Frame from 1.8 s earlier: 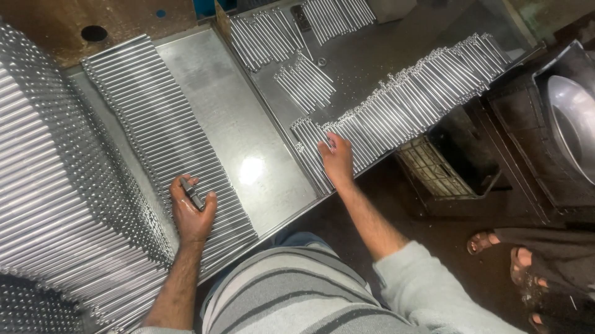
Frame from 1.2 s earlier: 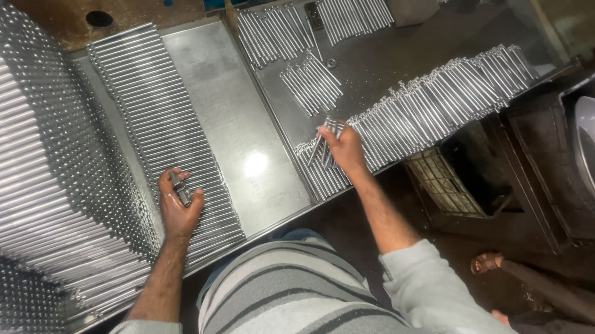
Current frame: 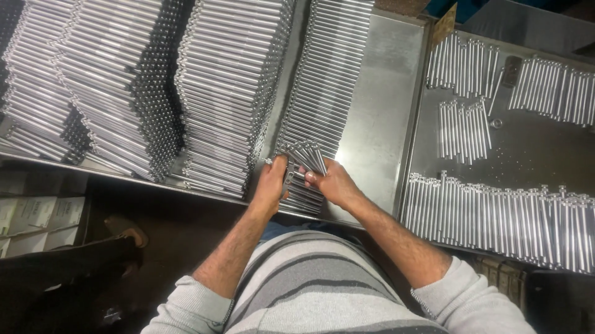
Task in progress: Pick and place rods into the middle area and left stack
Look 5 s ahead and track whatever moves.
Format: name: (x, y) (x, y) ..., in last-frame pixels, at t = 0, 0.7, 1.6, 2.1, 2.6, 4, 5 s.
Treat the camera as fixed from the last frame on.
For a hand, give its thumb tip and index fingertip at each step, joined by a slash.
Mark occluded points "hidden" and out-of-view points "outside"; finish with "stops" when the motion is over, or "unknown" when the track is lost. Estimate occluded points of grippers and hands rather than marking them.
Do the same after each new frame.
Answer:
small metal gauge block with holes: (288, 178) (266, 184) (269, 184) (257, 184) (258, 182) (269, 187) (256, 188)
handful of steel rods: (310, 161) (303, 151) (298, 167) (295, 160) (299, 168) (290, 175) (302, 147)
left hand: (284, 156)/(284, 167) (257, 154)/(276, 171) (265, 156)/(282, 172) (246, 149)/(263, 170) (258, 157)/(273, 167) (274, 167)/(276, 179) (248, 161)/(270, 175)
right hand: (302, 175)/(304, 176) (314, 161)/(310, 154) (299, 179)/(303, 182) (286, 171)/(292, 178) (300, 181)/(305, 184) (278, 182)/(283, 191) (314, 155)/(312, 149)

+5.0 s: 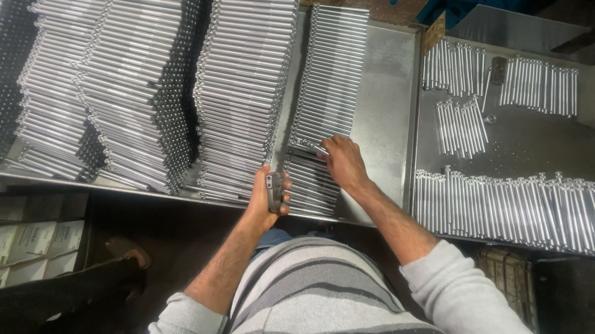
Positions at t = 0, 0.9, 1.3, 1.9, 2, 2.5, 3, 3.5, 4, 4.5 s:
small metal gauge block with holes: (274, 191) (287, 190) (286, 187) (278, 184) (281, 183) (292, 178) (286, 179) (299, 175) (294, 179) (292, 180)
handful of steel rods: (314, 148) (313, 168) (316, 169) (312, 146) (309, 149) (314, 155) (316, 141) (308, 164) (307, 173) (306, 174)
left hand: (266, 165)/(286, 177) (295, 165)/(297, 177) (285, 162)/(299, 173) (272, 156)/(293, 170) (280, 152)/(296, 167) (294, 146)/(304, 164) (281, 148)/(297, 166) (301, 147)/(304, 164) (297, 153)/(311, 165) (296, 157)/(310, 164)
right hand: (326, 156)/(324, 150) (300, 183)/(302, 185) (310, 182)/(309, 180) (321, 157)/(318, 150) (321, 160)/(317, 150) (322, 164)/(316, 167) (329, 151)/(321, 142) (312, 169)/(310, 173) (312, 175)/(310, 185) (313, 175)/(316, 183)

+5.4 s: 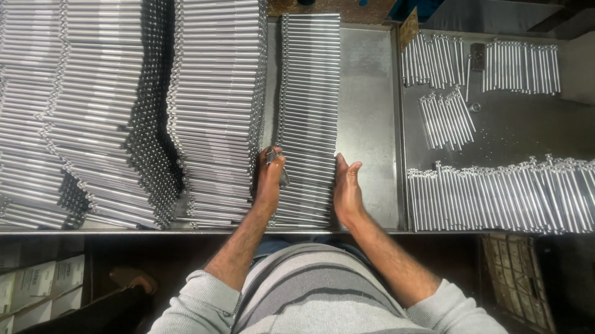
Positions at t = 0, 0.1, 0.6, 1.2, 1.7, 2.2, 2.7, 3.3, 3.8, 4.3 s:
small metal gauge block with holes: (277, 165) (277, 164) (294, 159) (310, 164) (308, 164) (308, 164) (307, 166) (309, 165) (294, 204) (288, 201)
handful of steel rods: hidden hidden hidden hidden hidden hidden (452, 163) (474, 196) (402, 170) (309, 179)
left hand: (285, 157)/(284, 150) (286, 157)/(283, 150) (311, 173)/(300, 143) (322, 176)/(314, 144) (323, 175)/(313, 148) (322, 176)/(312, 150) (322, 179)/(311, 151) (324, 178)/(314, 151) (301, 182)/(301, 175) (282, 180)/(285, 189)
right hand: (366, 163)/(344, 154) (359, 162)/(339, 153) (308, 122)/(300, 102) (325, 134)/(330, 114) (512, 238)/(473, 226) (504, 223)/(473, 222) (435, 164)/(460, 164) (473, 188)/(479, 177) (388, 179)/(387, 178) (300, 195)/(301, 194)

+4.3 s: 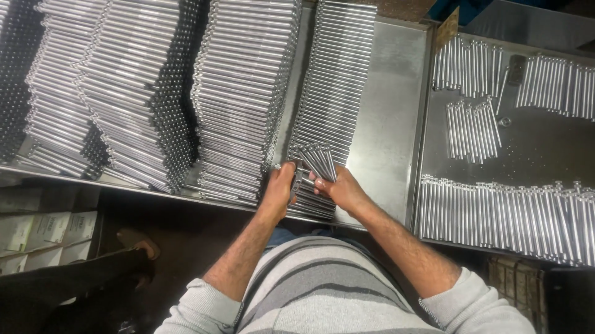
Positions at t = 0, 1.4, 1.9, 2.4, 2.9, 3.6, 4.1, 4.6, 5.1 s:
small metal gauge block with holes: (297, 183) (284, 185) (272, 189) (291, 185) (275, 185) (273, 188) (287, 184) (276, 188) (289, 184)
handful of steel rods: (321, 164) (312, 168) (322, 162) (307, 167) (317, 166) (312, 149) (307, 164) (318, 154) (304, 175)
left hand: (294, 161)/(295, 172) (280, 155)/(295, 170) (266, 165)/(279, 175) (291, 160)/(299, 173) (268, 158)/(288, 172) (268, 160)/(286, 172) (289, 157)/(300, 169) (272, 160)/(289, 174) (289, 160)/(289, 172)
right hand: (309, 178)/(310, 179) (319, 182)/(318, 182) (324, 176)/(326, 176) (304, 178)/(304, 178) (323, 179)/(321, 181) (319, 160)/(321, 154) (302, 179)/(300, 175) (318, 167)/(315, 163) (303, 185)/(298, 189)

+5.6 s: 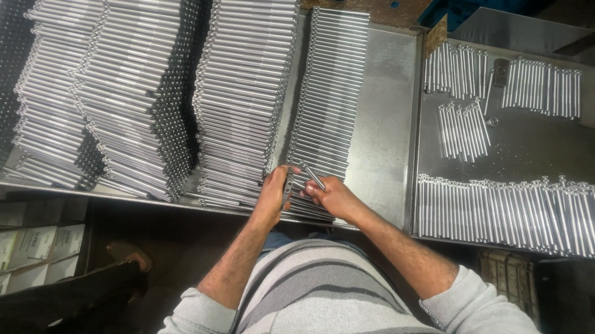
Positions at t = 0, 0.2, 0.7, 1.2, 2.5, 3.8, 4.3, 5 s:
small metal gauge block with holes: (287, 189) (283, 191) (279, 191) (282, 189) (295, 190) (308, 149) (324, 158) (326, 159)
handful of steel rods: (312, 177) (311, 178) (304, 171) (318, 150) (309, 188) hidden hidden hidden
left hand: (285, 169)/(299, 174) (277, 161)/(297, 174) (263, 160)/(285, 172) (269, 159)/(295, 173) (293, 168)/(307, 175) (325, 161)/(317, 137) (335, 172)/(332, 142) (338, 168)/(335, 143)
right hand: (306, 188)/(309, 200) (306, 187)/(313, 198) (314, 175)/(305, 177) (326, 158)/(324, 154) (315, 187)/(317, 200) (331, 117)/(326, 95) (382, 89)/(389, 79) (485, 237)/(511, 242)

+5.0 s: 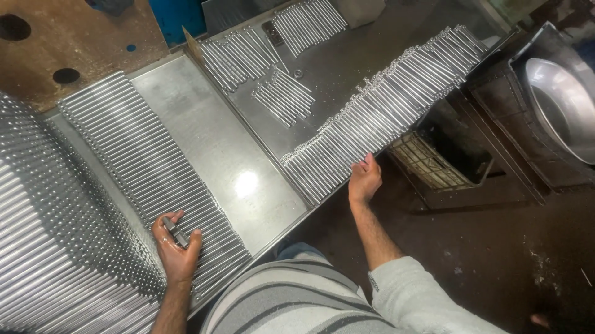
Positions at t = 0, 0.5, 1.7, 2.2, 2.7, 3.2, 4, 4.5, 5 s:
small metal gauge block with holes: (176, 233) (174, 233) (183, 270) (180, 268) (171, 283) (173, 274) (181, 284) (171, 290) (166, 298)
handful of steel rods: hidden (318, 121) (279, 154) (188, 235) (184, 242) (175, 246) (178, 255) (182, 250) (190, 245)
left hand: (195, 229)/(172, 213) (197, 228)/(170, 214) (165, 248)/(172, 238) (156, 253)/(178, 253) (143, 271)/(170, 260) (147, 259)/(173, 255) (143, 270)/(173, 261) (133, 273)/(176, 262) (135, 284)/(167, 272)
right hand: (354, 165)/(370, 154) (309, 129)/(324, 119) (265, 169)/(262, 166) (196, 250)/(196, 249) (193, 252)/(197, 253) (183, 255)/(185, 252) (184, 266)/(193, 265) (209, 244)/(207, 241) (202, 251)/(213, 245)

